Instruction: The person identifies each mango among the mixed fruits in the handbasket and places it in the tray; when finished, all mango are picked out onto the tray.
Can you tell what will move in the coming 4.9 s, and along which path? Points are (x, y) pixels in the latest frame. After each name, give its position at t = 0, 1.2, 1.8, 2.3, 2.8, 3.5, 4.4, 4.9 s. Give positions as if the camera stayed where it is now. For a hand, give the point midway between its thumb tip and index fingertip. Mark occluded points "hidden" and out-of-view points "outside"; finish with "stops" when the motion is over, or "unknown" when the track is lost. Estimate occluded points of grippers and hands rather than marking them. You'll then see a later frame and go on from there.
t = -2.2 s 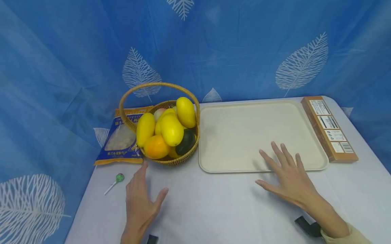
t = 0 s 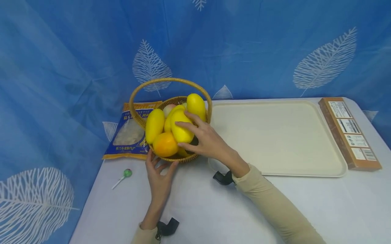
yellow mango: (182, 127) (226, 93) (224, 109) (222, 113) stops
right hand: (178, 135) (224, 103) (222, 114) (220, 117) (219, 118) (218, 106) (173, 123) (168, 126)

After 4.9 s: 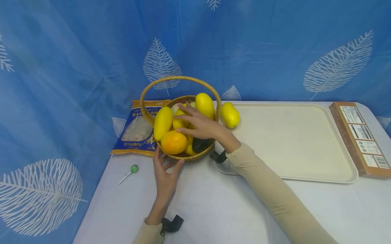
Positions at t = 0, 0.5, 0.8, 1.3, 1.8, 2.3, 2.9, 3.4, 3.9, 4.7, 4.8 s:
yellow mango: (181, 119) (182, 118) (183, 118) (184, 118) (184, 116) (186, 113) (208, 122) (234, 133) (231, 141) (238, 143) (238, 142)
right hand: (177, 124) (177, 123) (178, 123) (179, 123) (181, 123) (184, 121) (208, 136) (232, 145) (231, 149) (232, 147) (228, 145)

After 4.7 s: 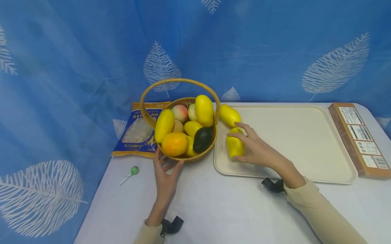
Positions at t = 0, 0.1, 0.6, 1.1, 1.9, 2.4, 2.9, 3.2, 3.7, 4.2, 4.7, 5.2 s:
yellow mango: (164, 125) (164, 125) (164, 125) (164, 125) (164, 124) (172, 115) (180, 119) (187, 118) (208, 118) (250, 105) (257, 116) (251, 114)
right hand: (232, 148) (227, 145) (196, 136) (172, 127) (162, 126) (171, 121) (178, 124) (185, 125) (208, 128) (249, 113) (255, 119) (250, 116)

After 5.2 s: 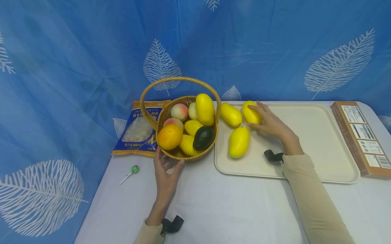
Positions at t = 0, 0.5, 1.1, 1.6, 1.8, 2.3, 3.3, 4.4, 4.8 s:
yellow mango: (205, 109) (205, 109) (205, 109) (205, 109) (205, 109) (204, 108) (194, 111) (191, 108) (191, 108)
right hand: (250, 115) (250, 115) (247, 108) (215, 131) (203, 137) (187, 121) (188, 116) stops

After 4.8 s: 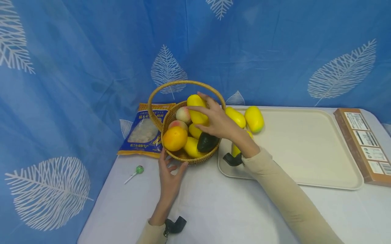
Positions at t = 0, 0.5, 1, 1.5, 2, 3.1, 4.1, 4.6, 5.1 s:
yellow mango: (197, 110) (223, 113) (266, 105) (277, 116) (276, 119) stops
dark green avocado: (208, 142) (208, 142) (208, 142) (208, 142) (208, 142) (208, 142) (208, 120) (211, 121) (211, 121)
right hand: (193, 117) (219, 120) (265, 107) (274, 114) (272, 116) (209, 148) (196, 143) (193, 147) (192, 149)

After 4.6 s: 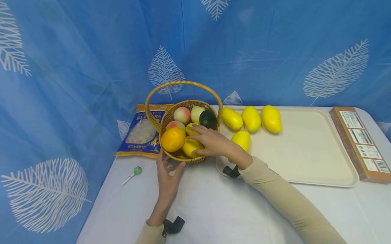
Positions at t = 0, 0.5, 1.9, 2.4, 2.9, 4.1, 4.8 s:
yellow mango: (193, 147) (193, 147) (199, 146) (204, 148) (208, 143) (296, 108) (296, 118)
right hand: (190, 146) (190, 149) (196, 150) (203, 156) (208, 154) (294, 112) (293, 121)

